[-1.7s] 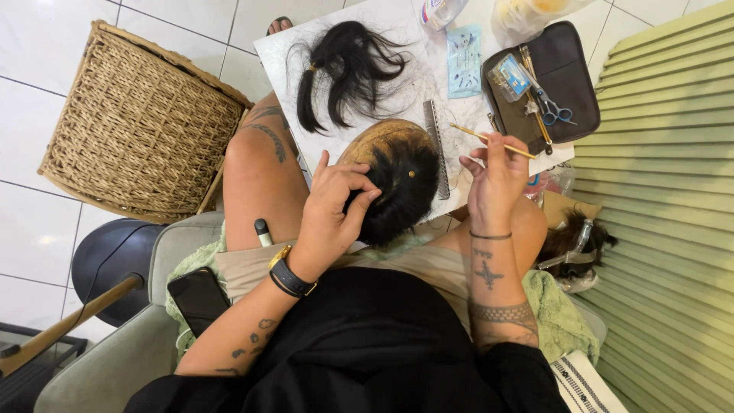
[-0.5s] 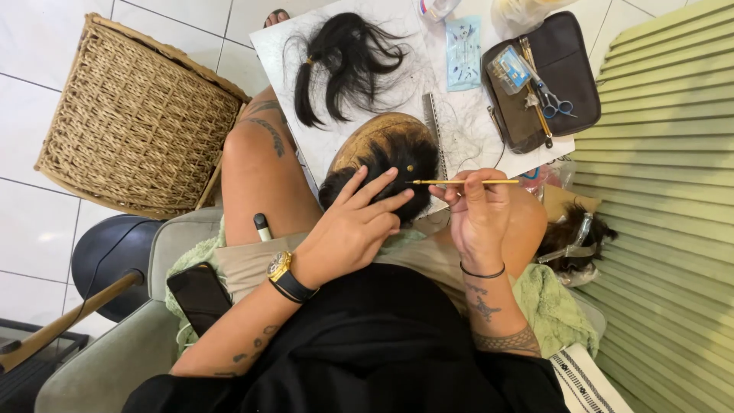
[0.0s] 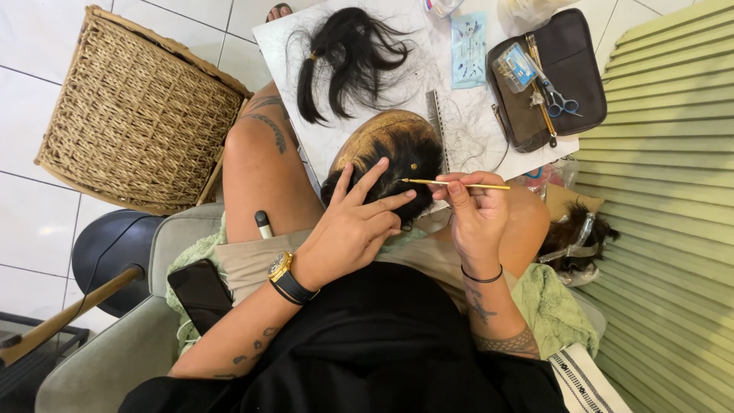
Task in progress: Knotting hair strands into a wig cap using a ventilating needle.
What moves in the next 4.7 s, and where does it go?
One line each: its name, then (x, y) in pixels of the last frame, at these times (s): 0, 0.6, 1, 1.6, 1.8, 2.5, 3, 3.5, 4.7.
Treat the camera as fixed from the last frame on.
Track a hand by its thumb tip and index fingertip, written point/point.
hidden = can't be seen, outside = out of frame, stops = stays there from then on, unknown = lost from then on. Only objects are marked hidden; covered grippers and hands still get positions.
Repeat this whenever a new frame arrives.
gold ventilating needle: (456, 184) (446, 169) (442, 174) (443, 174) (444, 175) (446, 180) (449, 182) (455, 187) (469, 178)
left hand: (403, 229)/(394, 228) (403, 230)/(395, 230) (380, 184)/(376, 180) (380, 175)/(377, 174) (367, 171)/(367, 176) (380, 176)/(379, 181) (380, 175)/(378, 180) (380, 174)/(379, 179) (402, 219)/(395, 218)
right hand: (458, 181)/(466, 180) (449, 166)/(455, 163) (443, 173)/(452, 168) (443, 174)/(452, 169) (445, 175)/(454, 169) (447, 179)/(459, 177) (449, 181)/(463, 179) (457, 180)/(470, 184) (480, 172)/(478, 173)

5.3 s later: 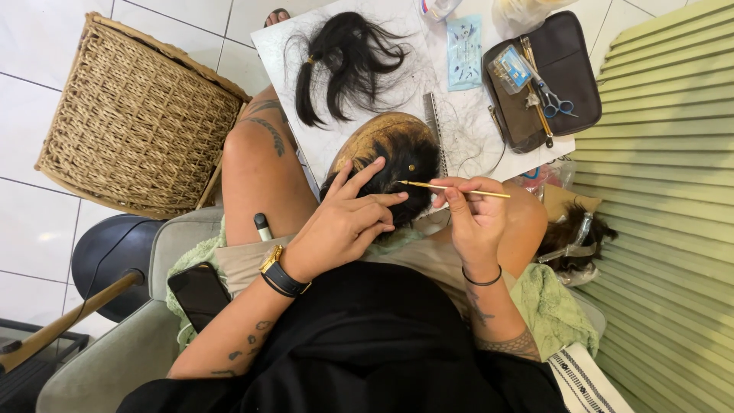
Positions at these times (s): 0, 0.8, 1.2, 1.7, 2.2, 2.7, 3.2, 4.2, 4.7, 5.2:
gold ventilating needle: (455, 189) (444, 176) (443, 178) (445, 176) (451, 175) (453, 186) (473, 150) (454, 188) (443, 175) (442, 179)
left hand: (396, 226)/(388, 226) (380, 187)/(377, 182) (383, 169)/(375, 167) (369, 174)/(370, 178) (380, 176)/(377, 180) (381, 176)/(378, 180) (386, 180)/(384, 183) (402, 228)/(394, 225) (401, 227)/(393, 225) (379, 185)/(375, 181)
right hand: (452, 188)/(466, 188) (440, 176)/(451, 170) (437, 177)/(447, 172) (441, 177)/(448, 170) (450, 176)/(461, 170) (454, 180)/(463, 182) (473, 145)/(480, 146) (451, 187)/(463, 185) (441, 173)/(447, 170) (438, 179)/(446, 174)

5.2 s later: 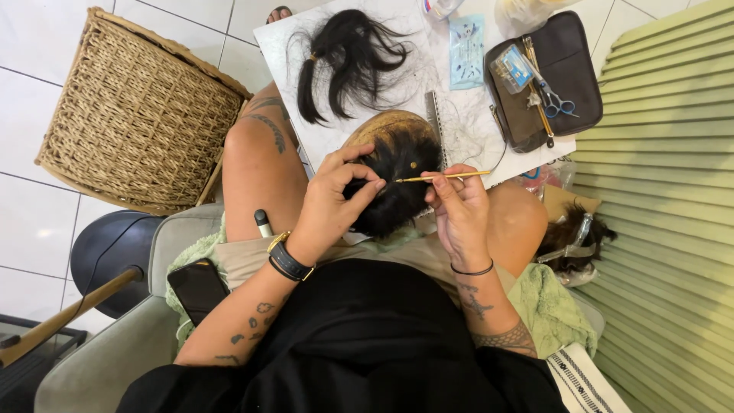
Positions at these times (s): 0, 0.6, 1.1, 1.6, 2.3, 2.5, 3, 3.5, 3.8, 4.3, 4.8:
gold ventilating needle: (444, 177) (444, 176) (451, 177) (452, 187) (502, 130) (490, 154) (456, 183) (451, 174) (445, 173) (443, 176) (449, 174)
left hand: (381, 181)/(377, 177) (368, 170)/(367, 173) (377, 172)/(375, 178) (380, 174)/(378, 178) (385, 188)/(381, 189) (404, 219)/(398, 218) (405, 227)/(396, 224) (405, 226)/(395, 225) (385, 194)/(382, 193) (379, 166)/(373, 163) (375, 170)/(374, 175)
right hand: (439, 177)/(448, 172) (441, 177)/(450, 172) (449, 176)/(462, 173) (454, 181)/(463, 185) (502, 127)/(509, 130) (492, 150)/(491, 152) (454, 182)/(465, 179) (449, 173)/(456, 171) (441, 172)/(449, 168) (441, 174)/(448, 171) (447, 174)/(458, 170)

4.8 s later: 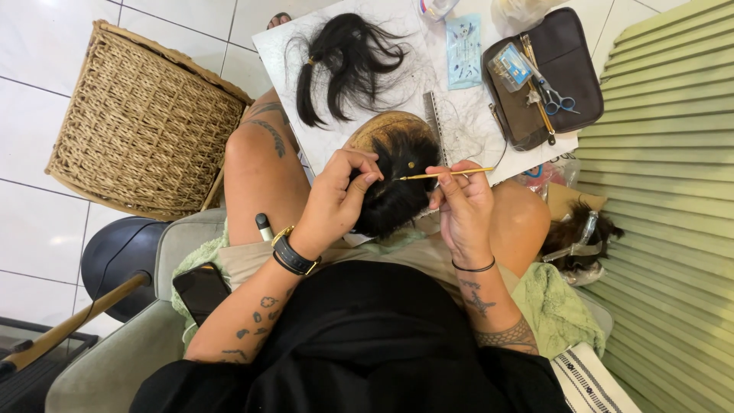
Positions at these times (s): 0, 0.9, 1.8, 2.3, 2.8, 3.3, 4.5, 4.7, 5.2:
gold ventilating needle: (447, 173) (459, 180) (504, 154) (453, 187) (449, 192) (440, 174) (445, 176) (442, 181) (456, 174)
left hand: (372, 171)/(371, 176) (382, 177)/(380, 182) (401, 189)/(396, 190) (397, 233)/(387, 231) (397, 234)/(389, 230) (381, 210)/(378, 211) (367, 176)/(364, 180) (372, 179)/(370, 186) (377, 183)/(375, 187)
right hand: (445, 174)/(456, 169) (457, 175)/(468, 179) (496, 143)/(500, 149) (451, 187)/(464, 184) (441, 192)/(457, 192) (437, 173)/(446, 170) (443, 177)/(456, 171) (440, 178)/(453, 175) (453, 168)/(467, 170)

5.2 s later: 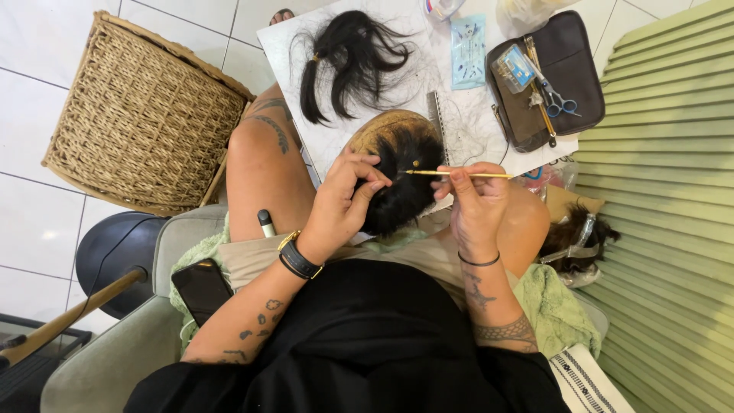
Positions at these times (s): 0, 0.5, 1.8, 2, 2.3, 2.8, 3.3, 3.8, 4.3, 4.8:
gold ventilating needle: (459, 173) (499, 156) (441, 177) (439, 178) (440, 177) (446, 178) (445, 183) (459, 173) (511, 137) (457, 139)
left hand: (381, 180)/(379, 185) (403, 224)/(395, 224) (375, 189)/(370, 185) (379, 184)/(373, 179) (369, 179)/(366, 181) (373, 178)/(370, 183) (375, 177)/(374, 183) (375, 177)/(374, 183) (343, 144)/(344, 146) (279, 126)/(269, 123)
right hand: (456, 168)/(470, 169) (498, 150)/(499, 153) (437, 176)/(445, 172) (437, 176)/(445, 172) (438, 177)/(446, 173) (446, 177)/(458, 174) (445, 180)/(455, 180) (457, 167)/(469, 171) (512, 127)/(509, 122) (433, 149)/(448, 146)

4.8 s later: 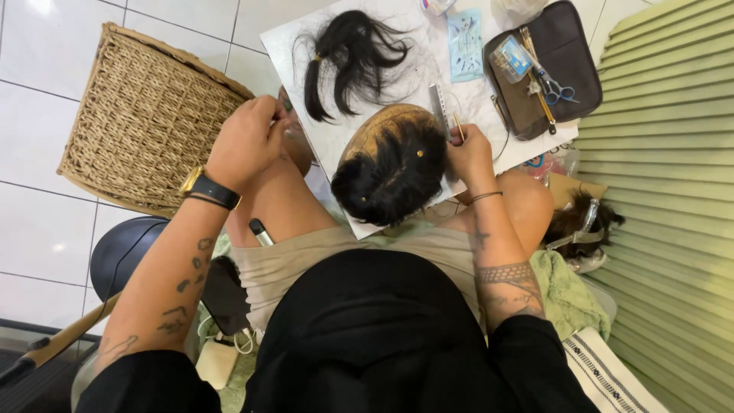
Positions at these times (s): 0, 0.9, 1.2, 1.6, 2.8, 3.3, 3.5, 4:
gold ventilating needle: (460, 130) (498, 95) (455, 141) (445, 107) (443, 70) (470, 113) (499, 84) (503, 97)
metal comb: (443, 126) (402, 151) (377, 166) (374, 141) (387, 78) (392, 138) (445, 81) (439, 78)
left hand: (289, 122)/(279, 119) (264, 97)/(259, 100) (266, 96)/(261, 100) (268, 94)/(258, 101) (261, 97)/(257, 100) (258, 96)/(255, 101) (260, 97)/(256, 101) (267, 97)/(255, 99)
right hand: (437, 140)/(451, 137) (470, 81)/(450, 70) (427, 144)/(402, 152) (406, 123)/(401, 126) (433, 73)/(421, 76) (439, 134)/(421, 134) (479, 80)/(452, 81) (464, 97)/(462, 94)

